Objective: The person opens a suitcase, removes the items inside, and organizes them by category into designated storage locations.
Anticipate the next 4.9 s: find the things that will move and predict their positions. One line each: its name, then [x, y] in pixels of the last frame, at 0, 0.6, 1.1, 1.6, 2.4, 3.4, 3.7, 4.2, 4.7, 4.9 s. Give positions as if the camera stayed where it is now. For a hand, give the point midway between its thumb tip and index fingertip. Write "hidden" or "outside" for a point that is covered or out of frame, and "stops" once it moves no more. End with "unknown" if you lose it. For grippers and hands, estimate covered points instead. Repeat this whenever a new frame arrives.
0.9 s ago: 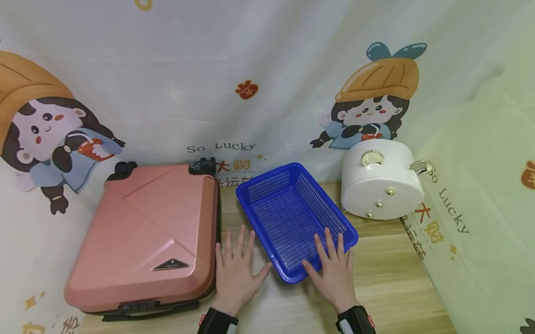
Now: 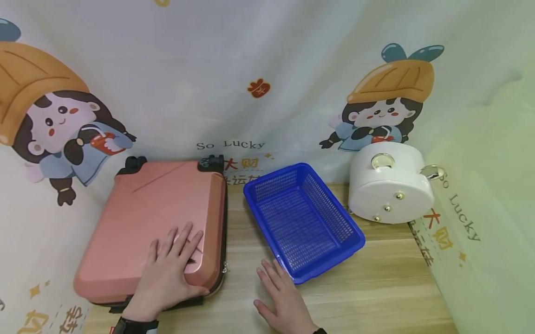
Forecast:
pink hard-shell suitcase: [156, 232] [162, 234] [169, 239] [170, 240] [173, 242] stops
left hand: [205, 253] [214, 249] [221, 249] [221, 251] [230, 247] [200, 262] [203, 259] [212, 257] [219, 255] [215, 262]
right hand: [251, 276] [235, 259] [242, 256] [244, 259] [250, 265] [247, 275] [251, 271] stops

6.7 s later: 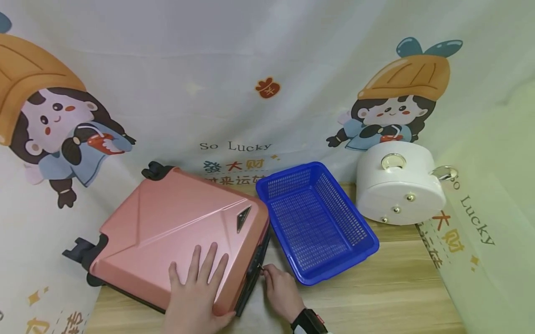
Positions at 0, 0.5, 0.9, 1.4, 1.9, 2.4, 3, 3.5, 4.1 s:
left hand: [229, 275] [233, 272] [242, 260] [242, 267] [246, 256] [250, 249] [219, 259] stops
right hand: [258, 264] [258, 257] [258, 267] [261, 268] [261, 262] [264, 271] [266, 268] [266, 265] [265, 276]

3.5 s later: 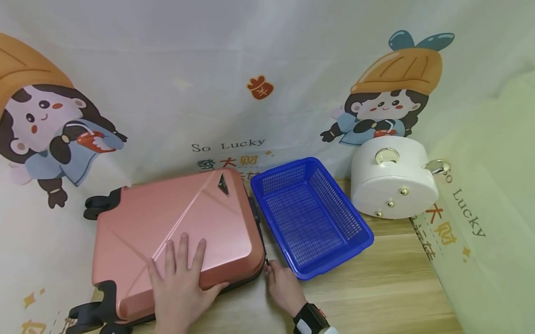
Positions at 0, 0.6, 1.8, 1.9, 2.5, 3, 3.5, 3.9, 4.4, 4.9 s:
left hand: [214, 255] [217, 254] [186, 266] [187, 265] [194, 258] [196, 258] [184, 271] [192, 265] [192, 271] [188, 289]
right hand: [262, 261] [261, 272] [260, 271] [261, 269] [257, 254] [244, 267] [248, 264] [247, 252] [242, 262] [244, 261]

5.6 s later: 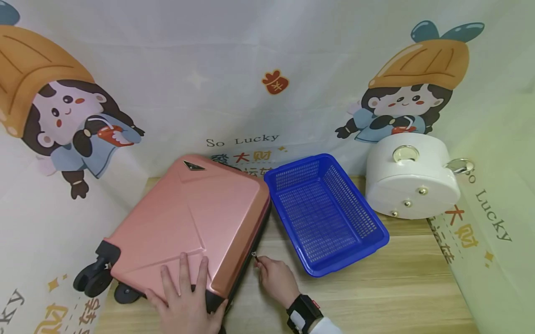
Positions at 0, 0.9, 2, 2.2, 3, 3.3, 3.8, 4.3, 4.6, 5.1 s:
left hand: [215, 273] [205, 283] [219, 270] [221, 269] [220, 261] [219, 261] [220, 259] [218, 267] [214, 288] [230, 289]
right hand: [252, 257] [253, 255] [259, 251] [260, 255] [261, 265] [260, 274] [245, 302] [245, 302] [256, 272] [241, 256]

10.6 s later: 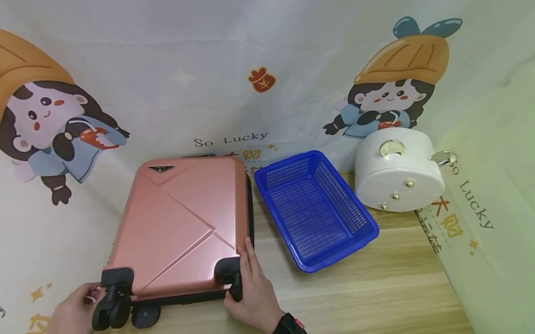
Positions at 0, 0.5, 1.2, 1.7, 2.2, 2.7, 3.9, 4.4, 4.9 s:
pink hard-shell suitcase: [186, 228] [186, 227] [187, 227] [186, 227] [184, 227] [181, 223] [149, 223] [152, 225] [160, 219]
left hand: [108, 278] [113, 262] [165, 258] [205, 278] [202, 274] [197, 268] unknown
right hand: [231, 263] [231, 263] [232, 265] [228, 275] [227, 287] [220, 285] [238, 282] [259, 278] [266, 276]

